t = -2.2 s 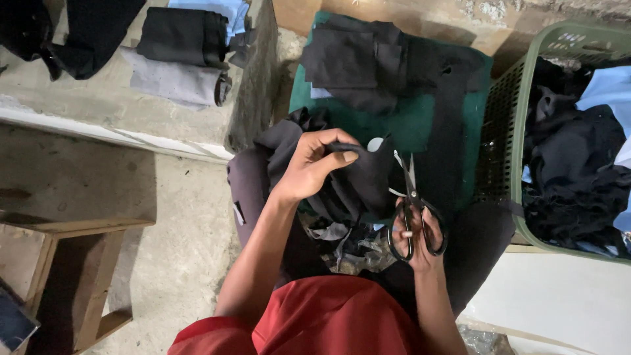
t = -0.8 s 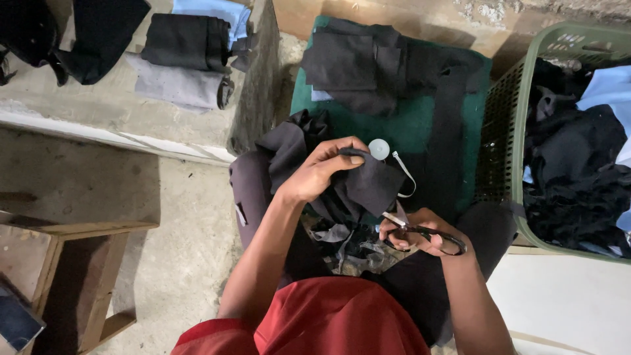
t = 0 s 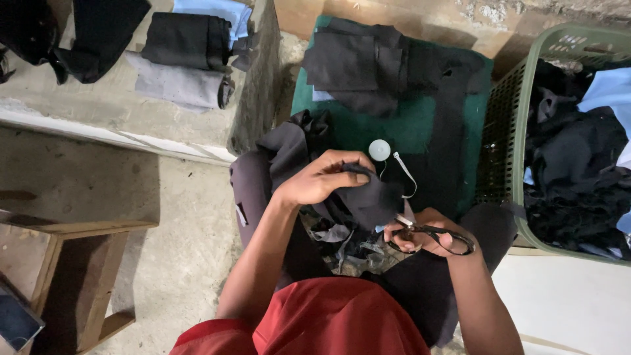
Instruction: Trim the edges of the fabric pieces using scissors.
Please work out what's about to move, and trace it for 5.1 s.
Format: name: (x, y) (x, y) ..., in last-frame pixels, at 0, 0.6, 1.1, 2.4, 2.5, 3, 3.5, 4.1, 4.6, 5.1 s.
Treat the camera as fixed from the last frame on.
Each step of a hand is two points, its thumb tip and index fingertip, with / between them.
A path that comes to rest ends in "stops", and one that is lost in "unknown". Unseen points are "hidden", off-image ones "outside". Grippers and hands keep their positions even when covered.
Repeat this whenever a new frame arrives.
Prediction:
dark grey fabric piece: (373, 200) (369, 210) (367, 211) (367, 213) (367, 213) (366, 211) (363, 211) (366, 214) stops
left hand: (369, 175)/(374, 183) (370, 189)/(381, 191) (371, 201)/(380, 201) (370, 207)/(382, 204) (371, 208)/(383, 204) (379, 211)/(391, 209) (378, 206)/(381, 200) (382, 212)/(383, 206) stops
right hand: (449, 242)/(386, 227) (454, 238)/(393, 232) (450, 245)/(400, 238) (442, 239)/(390, 224) (441, 239)/(391, 224) (435, 244)/(388, 224) (439, 241)/(391, 220) (429, 237)/(392, 232) (417, 232)/(403, 246) (415, 232)/(393, 240)

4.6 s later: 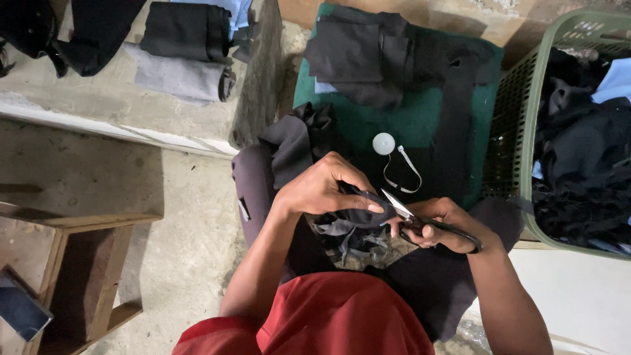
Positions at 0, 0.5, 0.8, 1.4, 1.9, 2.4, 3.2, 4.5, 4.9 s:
large black-handled scissors: (414, 220) (413, 219) (413, 219) (412, 219) (412, 219) (412, 220) (412, 224) (433, 113) (422, 99)
dark grey fabric piece: (367, 214) (367, 214) (367, 214) (368, 214) (368, 214) (369, 215) (367, 215) (361, 200) (361, 202)
left hand: (381, 210)/(382, 204) (382, 212)/(384, 207) (383, 211)/(385, 206) (382, 211)/(384, 205) (383, 211)/(386, 207) (384, 210)/(386, 205) (384, 213)/(386, 210) (381, 179)/(380, 180) (384, 181)/(384, 182)
right hand: (419, 231)/(405, 244) (417, 231)/(395, 238) (415, 232)/(402, 244) (413, 233)/(397, 241) (410, 238)/(423, 252) (407, 237)/(424, 248) (434, 240)/(393, 234) (418, 120)/(436, 122) (416, 109)/(427, 107)

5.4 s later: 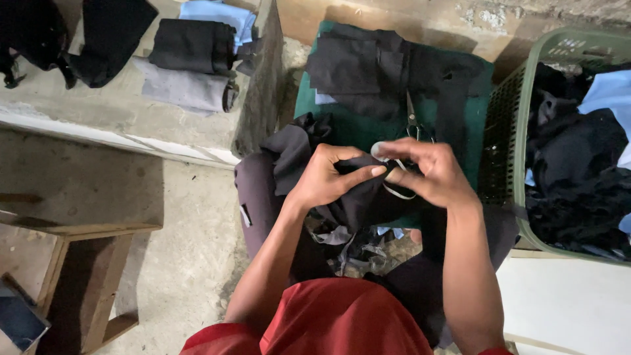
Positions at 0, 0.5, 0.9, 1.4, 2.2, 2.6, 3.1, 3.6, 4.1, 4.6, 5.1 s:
dark grey fabric piece: (365, 197) (375, 191) (381, 192) (384, 196) (391, 194) (387, 193) (385, 207) (380, 222) (410, 216) (431, 201) (368, 205)
left hand: (381, 168)/(381, 169) (386, 173)/(382, 171) (386, 171)/(379, 172) (402, 176)/(387, 179) (401, 153)/(394, 160) (389, 148)/(394, 152) (390, 165)/(400, 151) (400, 197)/(409, 169) (384, 243)/(387, 221) (382, 195)/(343, 187) (379, 208)/(371, 204)
right hand: (388, 166)/(383, 145) (389, 198)/(401, 183) (409, 189)/(418, 183) (408, 187)/(411, 182) (412, 210)/(425, 183) (416, 189)/(416, 189) (416, 215)/(413, 212) (394, 217)/(394, 215) (446, 215)/(447, 217) (538, 189)/(534, 195) (402, 173)/(400, 174)

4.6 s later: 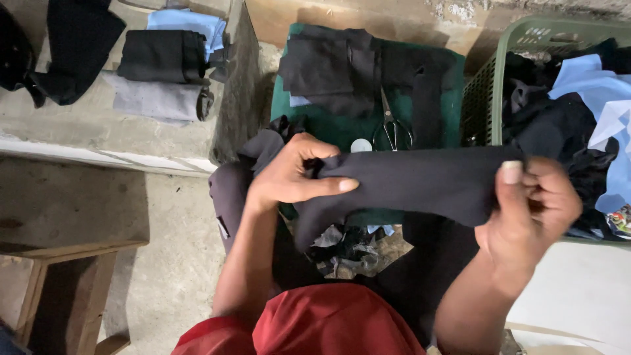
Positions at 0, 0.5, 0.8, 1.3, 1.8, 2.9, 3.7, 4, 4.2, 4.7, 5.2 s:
dark grey fabric piece: (404, 185) (348, 196) (336, 205) (332, 201) (335, 205) (342, 209) (335, 200) (324, 216) (322, 222) (342, 225) (352, 209)
small thread snips: hidden hidden hidden hidden hidden hidden (431, 176) (431, 190) (428, 203) (441, 218) (412, 204)
round white tape measure: (362, 146) (362, 146) (359, 152) (347, 156) stops
left hand: (355, 183)/(317, 179) (359, 199)/(351, 196) (343, 205)/(342, 192) (330, 199)/(337, 193) (333, 199)/(340, 192) (342, 200)/(347, 198) (359, 222)/(347, 206) (362, 219)/(356, 215) (364, 230)/(360, 228) (349, 219)/(352, 195) (329, 259)/(327, 163)
right hand: (505, 166)/(502, 173) (379, 163)/(378, 164) (385, 165)/(387, 159) (405, 163)/(407, 160) (414, 173)/(417, 168) (408, 173)/(419, 183) (426, 199)/(441, 193) (416, 207)/(422, 195) (432, 211)/(410, 184) (406, 229)/(397, 213) (371, 206)/(376, 212)

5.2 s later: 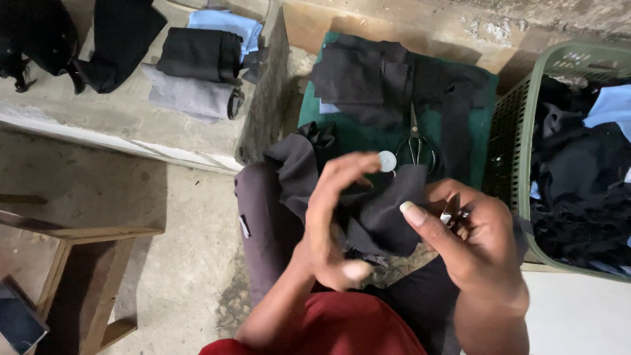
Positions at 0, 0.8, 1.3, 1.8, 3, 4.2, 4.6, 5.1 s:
dark grey fabric piece: (388, 213) (359, 192) (347, 194) (375, 260) (369, 321) (369, 310) (371, 307) (377, 304)
small thread snips: (454, 214) (456, 201) (479, 205) (521, 294) (483, 301) (460, 301) (462, 301) (465, 299)
left hand: (371, 260)/(371, 165) (400, 212)/(389, 196) (397, 197)/(390, 196) (396, 265)/(337, 271) (435, 329)/(329, 313) (431, 317)/(336, 293) (433, 314)/(338, 291) (436, 309)/(343, 285)
right hand: (410, 212)/(414, 219) (401, 202)/(405, 192) (417, 192)/(426, 175) (427, 233)/(446, 234) (487, 319)/(483, 272) (467, 302)/(453, 266) (468, 305)/(453, 268) (471, 302)/(462, 268)

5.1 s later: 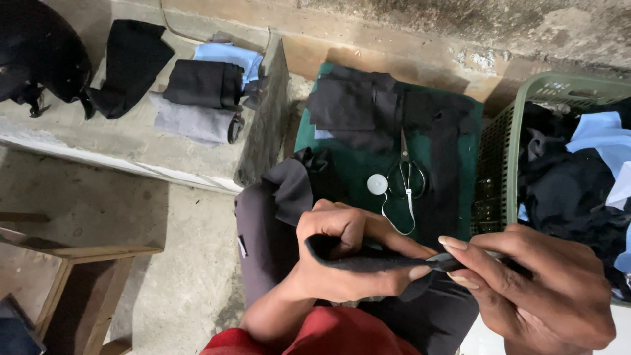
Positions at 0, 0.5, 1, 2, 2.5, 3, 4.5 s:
right hand: (455, 266)/(446, 235) (459, 264)/(449, 234) (458, 265)/(448, 239) (459, 268)/(446, 230) (465, 275)/(446, 234) (452, 266)/(439, 233) (444, 263)/(438, 232)

